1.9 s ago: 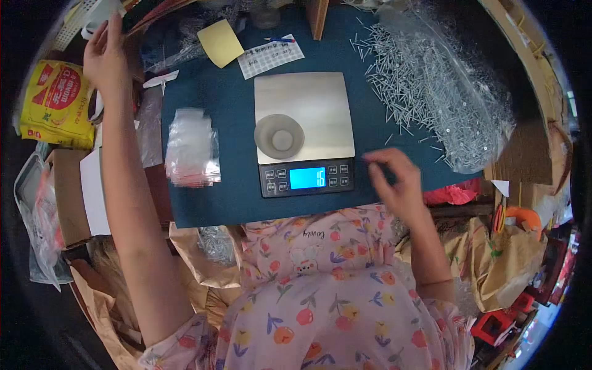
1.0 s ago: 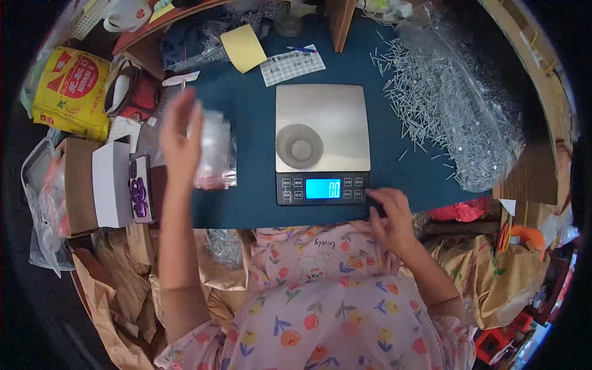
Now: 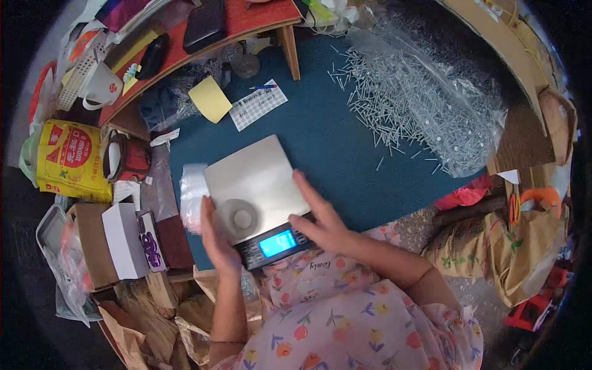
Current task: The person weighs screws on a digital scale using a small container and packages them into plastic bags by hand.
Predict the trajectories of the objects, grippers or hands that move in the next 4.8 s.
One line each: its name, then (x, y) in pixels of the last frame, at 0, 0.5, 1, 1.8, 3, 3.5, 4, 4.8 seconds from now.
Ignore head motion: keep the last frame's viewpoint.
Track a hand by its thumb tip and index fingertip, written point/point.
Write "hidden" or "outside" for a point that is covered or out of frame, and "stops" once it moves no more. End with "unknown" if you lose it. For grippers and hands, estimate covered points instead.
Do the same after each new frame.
digital scale: (258, 201) (304, 174) stops
small translucent cup: (237, 218) (237, 218) (237, 218) (237, 218) (237, 218) (311, 166) stops
stack of clear zip bags: (192, 194) (192, 194) (206, 194) (208, 199) (216, 198) stops
handful of silver screws: hidden hidden hidden (378, 131) (386, 114) (335, 138) (313, 168) (313, 168)
left hand: (204, 222)/(204, 198) (237, 195)/(234, 171) (228, 214)/(211, 194) (245, 216)/(241, 207) (264, 222)/(237, 189) (331, 180)/(293, 135) (290, 205)/(249, 170) (241, 212)/(239, 208)
right hand: (290, 221)/(300, 173) (363, 146)/(363, 127) (363, 127)/(374, 111) (374, 131)/(370, 117) (384, 95)/(377, 97) (338, 108)/(323, 121) (370, 116)/(351, 126) (380, 128)/(364, 143)

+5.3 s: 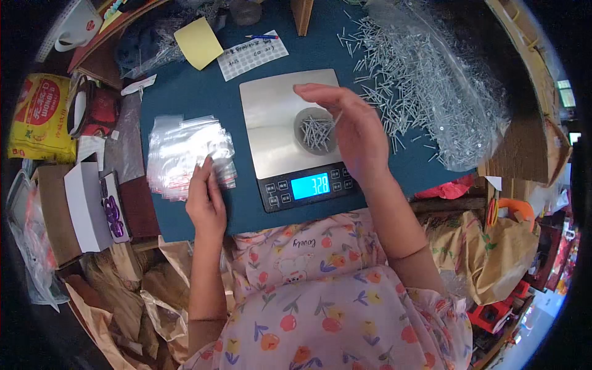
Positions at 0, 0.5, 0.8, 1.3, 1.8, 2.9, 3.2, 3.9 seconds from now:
small translucent cup: (316, 130) (316, 130) (316, 130) (316, 130) (325, 135) stops
small clear zip bag: hidden (207, 194) (312, 254) (301, 236) (293, 197) (301, 204) (295, 225) (265, 235)
handful of silver screws: (316, 133) (316, 133) (316, 133) (316, 133) (320, 134) (288, 208) (279, 230) hidden
left hand: (210, 176)/(208, 162) (203, 191)/(204, 193) (320, 277)/(314, 269) (296, 265)/(283, 254) (293, 223)/(298, 213) (287, 213)/(287, 202) (301, 224)/(304, 216) (240, 253)/(239, 250)
right hand: (341, 98)/(307, 93) (411, 115)/(399, 100) (325, 267)/(321, 258) (347, 195)/(348, 184) (316, 163)/(326, 112) (325, 199)/(330, 191) (322, 225)/(331, 218) (347, 192)/(349, 166)

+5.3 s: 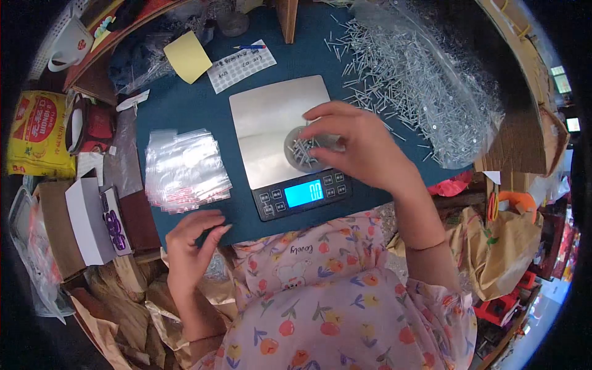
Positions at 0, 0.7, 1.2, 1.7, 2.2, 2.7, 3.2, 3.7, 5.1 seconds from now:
small translucent cup: (307, 149) (307, 149) (307, 149) (307, 149) (307, 149) (307, 149) (307, 149) (325, 182) (310, 143)
small clear zip bag: hidden hidden (199, 188) (243, 217) (268, 237) (328, 255) (259, 205) (293, 198) (292, 231)
handful of silver screws: (304, 150) (308, 148) (308, 148) (308, 148) (308, 148) (308, 148) (308, 148) (321, 189) (272, 244)
left hand: (220, 229)/(218, 218) (210, 194)/(209, 188) (186, 203)/(188, 193) (235, 215)/(233, 212) (257, 235)/(254, 229) (304, 252)/(299, 251) (259, 228)/(254, 227) (294, 218)/(297, 209) (298, 235)/(298, 230)
right hand: (321, 147)/(309, 133) (385, 151)/(396, 148) (388, 128)/(393, 118) (312, 126)/(308, 114) (329, 117)/(327, 109) (311, 229)/(313, 226) (331, 158)/(337, 113) (316, 204)/(300, 175) (311, 233)/(325, 225)

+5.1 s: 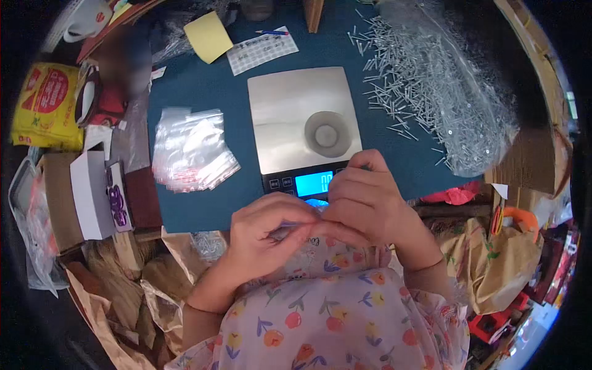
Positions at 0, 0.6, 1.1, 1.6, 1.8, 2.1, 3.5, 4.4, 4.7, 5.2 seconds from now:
small clear zip bag: (302, 220) (255, 233) hidden hidden hidden hidden hidden hidden hidden hidden
small clear zip bag: hidden hidden hidden hidden hidden hidden (212, 149) (220, 160) (239, 184) (310, 244)
handful of silver screws: (280, 231) (203, 242) hidden hidden hidden hidden hidden hidden hidden hidden
handful of silver screws: hidden hidden (382, 106) (395, 105) (404, 95) (399, 89) (326, 132) stops
left hand: (307, 225)/(308, 219) (236, 247)/(233, 241) (223, 229)/(221, 215) (233, 223)/(233, 210) (231, 222)/(232, 209) (235, 221)/(235, 207) (211, 175)/(213, 161) (219, 185)/(224, 178) (232, 200)/(234, 191) (308, 262)/(305, 254)
right hand: (321, 224)/(337, 216) (358, 150)/(363, 121) (373, 108)/(384, 92) (386, 105)/(389, 93) (395, 97)/(396, 88) (386, 96)/(385, 86) (411, 105)/(411, 99) (368, 113)/(363, 88) (342, 171)/(332, 140) (316, 250)/(320, 243)

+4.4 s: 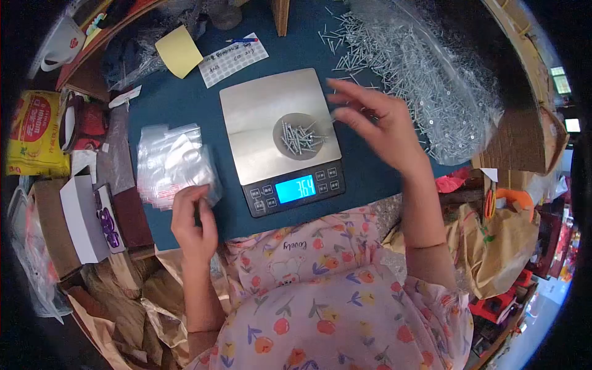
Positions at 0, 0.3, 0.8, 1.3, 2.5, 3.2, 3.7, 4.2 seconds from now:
small translucent cup: (298, 136) (298, 136) (298, 136) (298, 136) (304, 159) (303, 136) stops
small clear zip bag: (199, 176) (220, 197) (293, 250) (303, 247) (276, 195) (272, 193) (278, 229) (283, 233)
handful of silver screws: (300, 138) (300, 138) (300, 138) (300, 138) (307, 155) (275, 194) (264, 238) (259, 245)
left hand: (201, 200)/(204, 193) (215, 214)/(215, 205) (294, 269)/(290, 261) (293, 269)/(280, 268) (270, 217)/(270, 212) (269, 211)/(266, 204) (289, 228)/(288, 213) (287, 238)/(288, 234)
right hand: (339, 113)/(332, 89) (316, 176)/(303, 146) (300, 256)/(304, 248) (324, 238)/(327, 236) (306, 187)/(302, 136) (305, 170)/(304, 123) (307, 223)/(305, 219) (303, 243)/(316, 237)

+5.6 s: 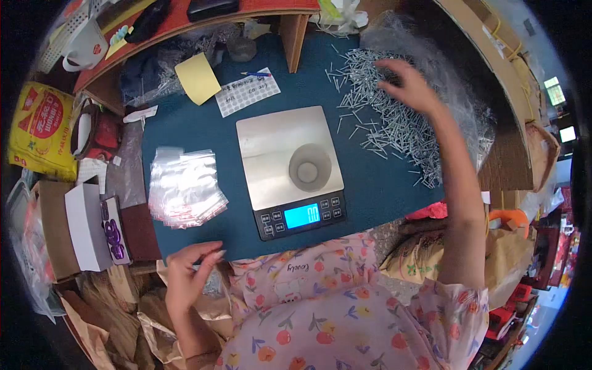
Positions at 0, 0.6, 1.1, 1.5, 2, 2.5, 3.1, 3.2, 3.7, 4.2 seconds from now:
small translucent cup: (310, 167) (310, 167) (310, 167) (304, 189) (296, 192) (299, 176) (225, 171) (234, 169) (268, 157) (268, 157)
handful of silver screws: hidden (366, 79) (367, 100) (315, 162) (295, 176) (297, 173) (227, 168) (234, 167) (267, 154) (267, 154)
few silver screws: hidden hidden hidden hidden hidden (295, 145) (303, 151) (311, 148) (359, 117) hidden
left hand: (217, 255)/(215, 246) (234, 251)/(233, 241) (239, 249)/(240, 241) (244, 249)/(245, 240) (303, 213)/(292, 199) (287, 208)/(294, 196) (228, 198)/(223, 198) (235, 197)/(232, 194) (256, 191)/(254, 179) (215, 217)/(212, 211)
right hand: (378, 84)/(376, 65) (370, 89)/(363, 77) (363, 111)/(359, 99) (320, 169)/(305, 163) (311, 190)/(296, 181) (331, 150)/(321, 138) (301, 158)/(294, 149) (311, 150)/(304, 144) (360, 117)/(350, 109) (279, 210)/(288, 200)

